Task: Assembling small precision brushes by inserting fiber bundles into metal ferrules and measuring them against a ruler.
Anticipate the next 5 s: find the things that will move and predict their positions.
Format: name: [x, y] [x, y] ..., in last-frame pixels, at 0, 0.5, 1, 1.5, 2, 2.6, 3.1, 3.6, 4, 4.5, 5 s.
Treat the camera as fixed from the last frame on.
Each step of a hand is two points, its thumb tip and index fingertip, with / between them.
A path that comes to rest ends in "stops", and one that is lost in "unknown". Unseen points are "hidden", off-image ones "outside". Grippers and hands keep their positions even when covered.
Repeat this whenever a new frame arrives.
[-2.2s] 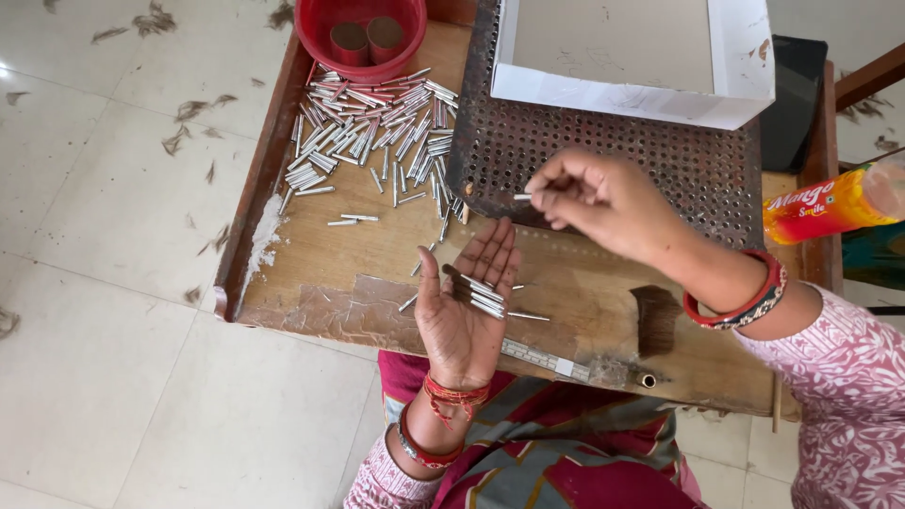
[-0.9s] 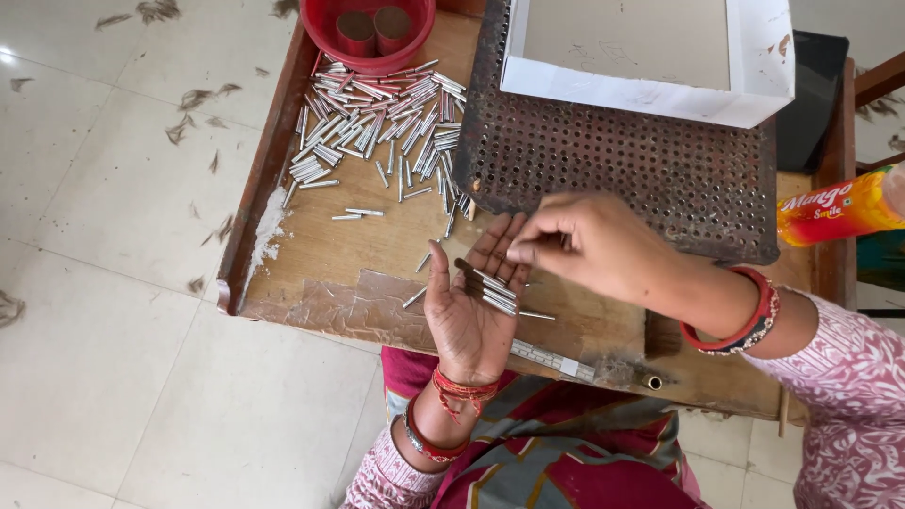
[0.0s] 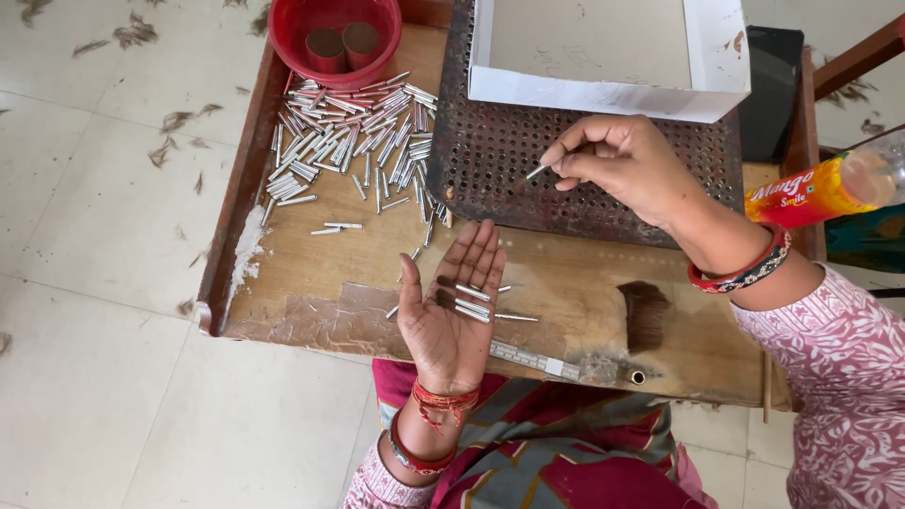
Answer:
silver ferrule with brown bristles: [468, 291] [468, 292] [465, 291] [472, 289] [493, 290] [550, 184] [542, 186] hidden hidden hidden hidden
silver ferrule with brown bristles: [468, 304] [468, 305] [465, 304] [470, 301] [496, 305] [481, 306] [479, 305] [490, 302] [493, 305] [557, 192] [554, 186]
silver ferrule with brown bristles: [468, 312] [468, 313] [465, 312] [470, 310] [496, 313] [481, 313] [479, 312] [489, 309] [493, 313] [486, 309] [484, 309]
left hand: [398, 256]/[475, 225] [402, 257]/[474, 227] [400, 257]/[470, 226] [404, 254]/[478, 224] [422, 255]/[503, 225] [412, 258]/[488, 229] [409, 257]/[485, 228] [417, 255]/[493, 223] [423, 258]/[501, 225] [410, 261]/[483, 228] [410, 261]/[481, 228]
right hand: [560, 163]/[551, 159] [553, 163]/[553, 159] [548, 172]/[544, 155] [510, 192]/[554, 189] [511, 305]/[519, 287] [558, 172]/[554, 166] [545, 178]/[551, 167] [511, 272]/[524, 262] [515, 323]/[518, 301] [568, 178]/[563, 175] [559, 176]/[563, 165]

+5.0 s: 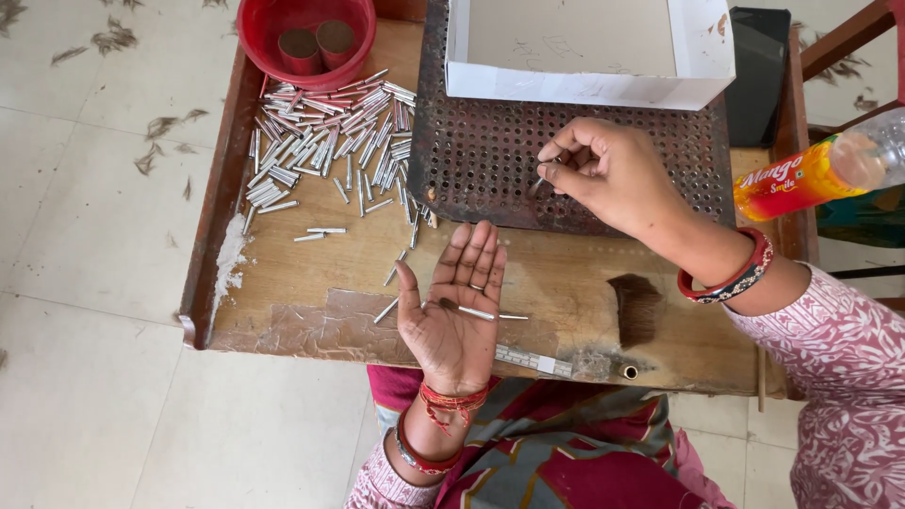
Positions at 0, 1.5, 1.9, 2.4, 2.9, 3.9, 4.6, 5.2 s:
silver ferrule with brown bristles: [472, 311] [536, 213] [548, 182] hidden hidden hidden hidden hidden
small brass cylinder: [628, 370] [628, 370] [628, 370] [628, 370] [628, 370] [681, 342] stops
small steel ruler: [519, 359] [519, 359] [519, 359] [519, 359] [519, 359] [519, 359] [495, 410] [497, 374]
left hand: [394, 266]/[466, 229] [393, 269]/[465, 229] [388, 271]/[458, 232] [383, 279]/[451, 240] [189, 463]/[252, 400] [506, 479]/[502, 459] [486, 423]/[510, 400] [609, 408]/[598, 336]
right hand: [543, 172]/[546, 160] [551, 210]/[542, 200] [557, 172]/[553, 156] [530, 195]/[572, 192] outside/[844, 507] [682, 361]/[689, 341] [555, 354]/[558, 324] [650, 372]/[661, 290]

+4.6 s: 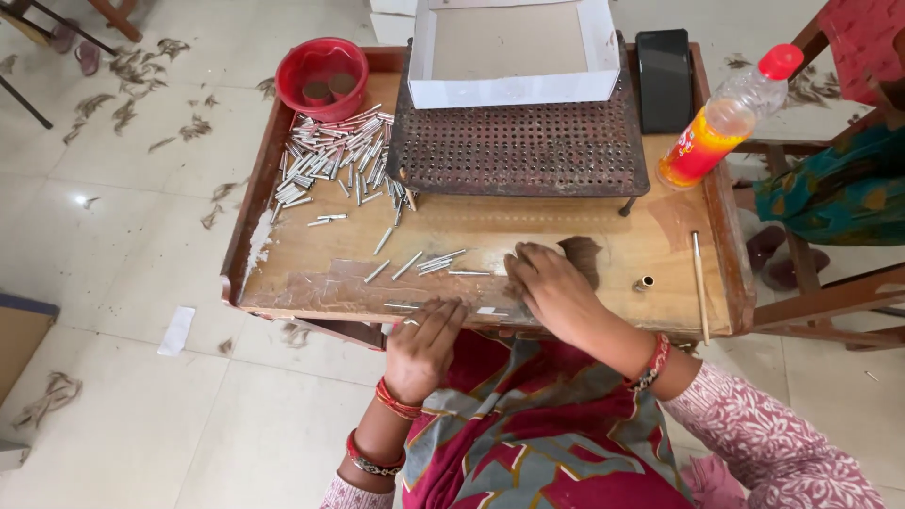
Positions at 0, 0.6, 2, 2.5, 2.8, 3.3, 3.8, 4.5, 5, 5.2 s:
small steel ruler: [450, 308] [450, 263] stops
small tuft of brown fibers: hidden hidden hidden hidden hidden hidden [585, 300] [584, 320] [599, 328] [602, 329]
left hand: [447, 328]/[463, 301] [531, 283]/[528, 240] [582, 257]/[564, 213] [576, 277]/[577, 244] [582, 290]/[584, 217] [586, 297]/[583, 220] [579, 260]/[569, 213] [576, 320]/[573, 309] [588, 333]/[591, 335] [592, 340]/[598, 339]
right hand: [515, 288]/[513, 259] [592, 287]/[583, 208] [615, 317]/[591, 286] [628, 316]/[590, 295] [601, 313]/[592, 297] [601, 314]/[593, 298] [598, 315]/[591, 295] [595, 328]/[593, 312] [601, 340]/[597, 312] [608, 338]/[604, 316]

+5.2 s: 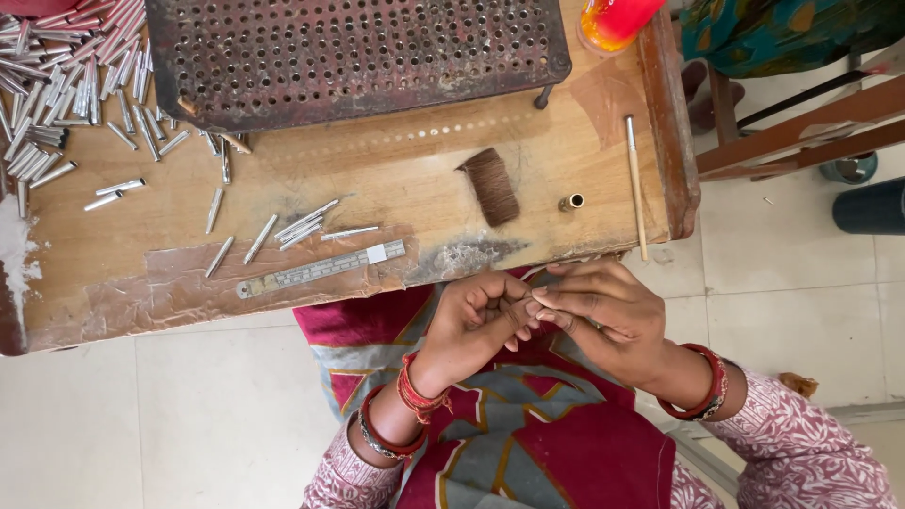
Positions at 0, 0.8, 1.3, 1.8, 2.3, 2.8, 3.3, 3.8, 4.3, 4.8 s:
small brass cylinder: [571, 202] [579, 218] [545, 271] [526, 284] [511, 295] [510, 268] [513, 266] [499, 265] [499, 261] [495, 259]
small tuft of brown fibers: [539, 300] [605, 243] [556, 268] [548, 279] [526, 289] [519, 263] [520, 262] [504, 264] stops
left hand: [528, 310]/[535, 306] [574, 230]/[577, 201] [532, 281]/[533, 259] [524, 296]/[516, 270] [508, 302]/[488, 260] [354, 248]/[359, 249] [356, 247]/[359, 227] [500, 285]/[477, 258] [497, 271]/[485, 255] [492, 272]/[487, 257]
right hand: [547, 313]/[541, 292] [611, 245]/[614, 235] [569, 271]/[563, 260] [548, 307]/[549, 260] [528, 304]/[531, 247] [515, 276]/[518, 257] [511, 271]/[514, 246] [515, 273]/[506, 246] [516, 273]/[511, 251] [505, 266]/[502, 250]

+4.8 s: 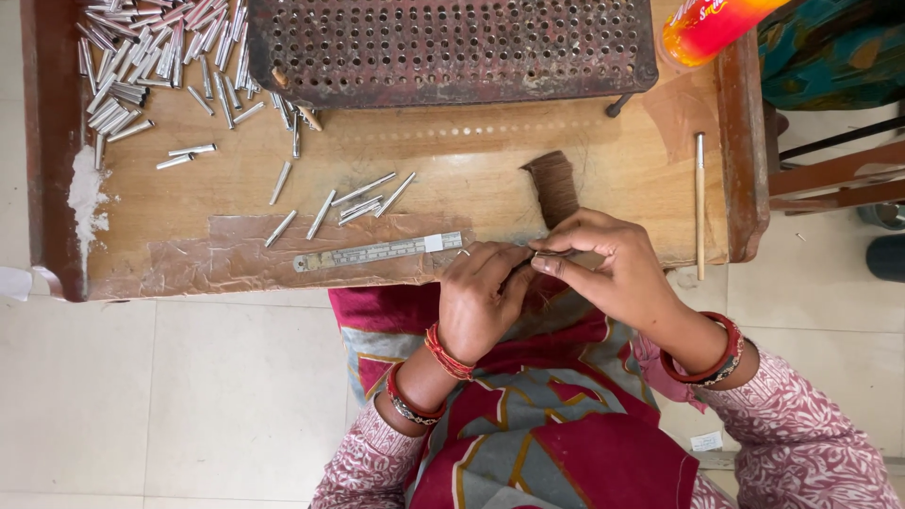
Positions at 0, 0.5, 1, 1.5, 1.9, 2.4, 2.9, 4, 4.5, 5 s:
small tuft of brown fibers: [537, 256] [547, 271] [543, 297] [547, 307] [541, 317] [566, 300] [567, 295] [555, 292] [543, 302] [545, 310]
silver metal ferrule: [280, 228] [280, 228] [280, 228] [280, 228] [280, 228] [280, 228] [280, 228] [386, 241] [521, 303] [531, 308]
left hand: [527, 268]/[524, 252] [528, 292]/[535, 276] [532, 302]/[541, 304] [522, 306]/[521, 310] [539, 316]/[539, 319] [346, 211]/[346, 206] [226, 188]/[220, 179] [398, 244]/[396, 215] [512, 295]/[514, 282] [521, 299]/[521, 297]
right hand: [542, 263]/[540, 247] [569, 278]/[560, 268] [562, 300]/[553, 290] [547, 326]/[542, 286] [554, 329]/[543, 308] [582, 302]/[574, 283] [581, 296]/[575, 277] [576, 291]/[566, 276] [571, 310]/[564, 297] [559, 313]/[555, 297]

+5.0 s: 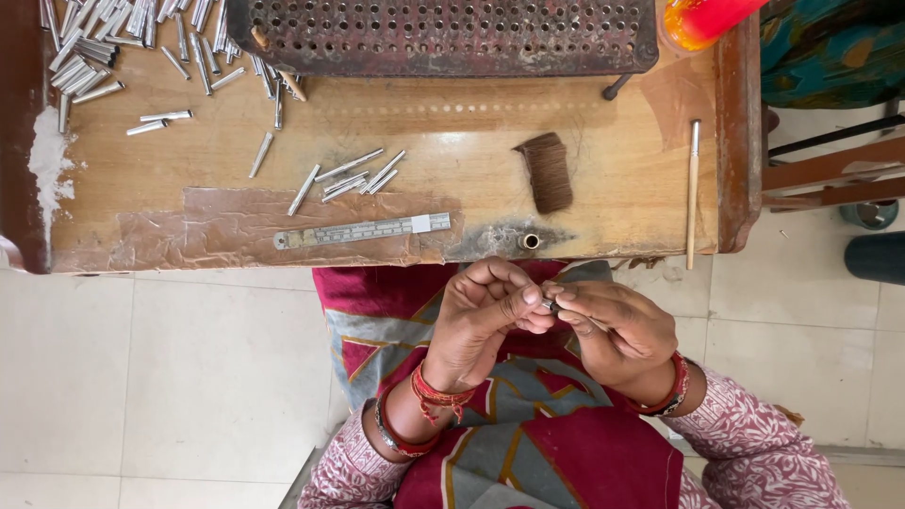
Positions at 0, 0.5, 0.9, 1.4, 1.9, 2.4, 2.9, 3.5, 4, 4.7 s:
wooden stick with metal tip: [693, 194] [693, 194] [693, 194] [693, 194] [693, 194] [693, 194] [693, 194] [671, 186] [557, 273] [667, 193]
small tuft of brown fibers: [553, 303] [544, 293] [549, 292] [562, 294] [560, 298] [566, 288] [559, 287] [484, 237] [522, 254] [527, 246]
silver metal ferrule: [543, 301] [531, 290] [533, 288] [527, 286] [536, 295] [537, 287] [526, 279] [456, 227] [495, 241] [511, 241]
left hand: [528, 291]/[528, 288] [518, 284]/[516, 275] [518, 287]/[517, 278] [519, 291]/[514, 275] [523, 293]/[523, 283] [517, 289]/[517, 280] [520, 291]/[520, 273] [454, 232]/[456, 225] [493, 241]/[496, 230] [518, 257]/[516, 237]
right hand: [567, 307]/[564, 291] [553, 298]/[548, 279] [557, 293]/[554, 266] [555, 319]/[562, 257] [559, 308]/[552, 282] [547, 325]/[569, 268] [554, 292]/[559, 267] [676, 205]/[676, 159] [571, 284]/[549, 254] [672, 192]/[675, 187]

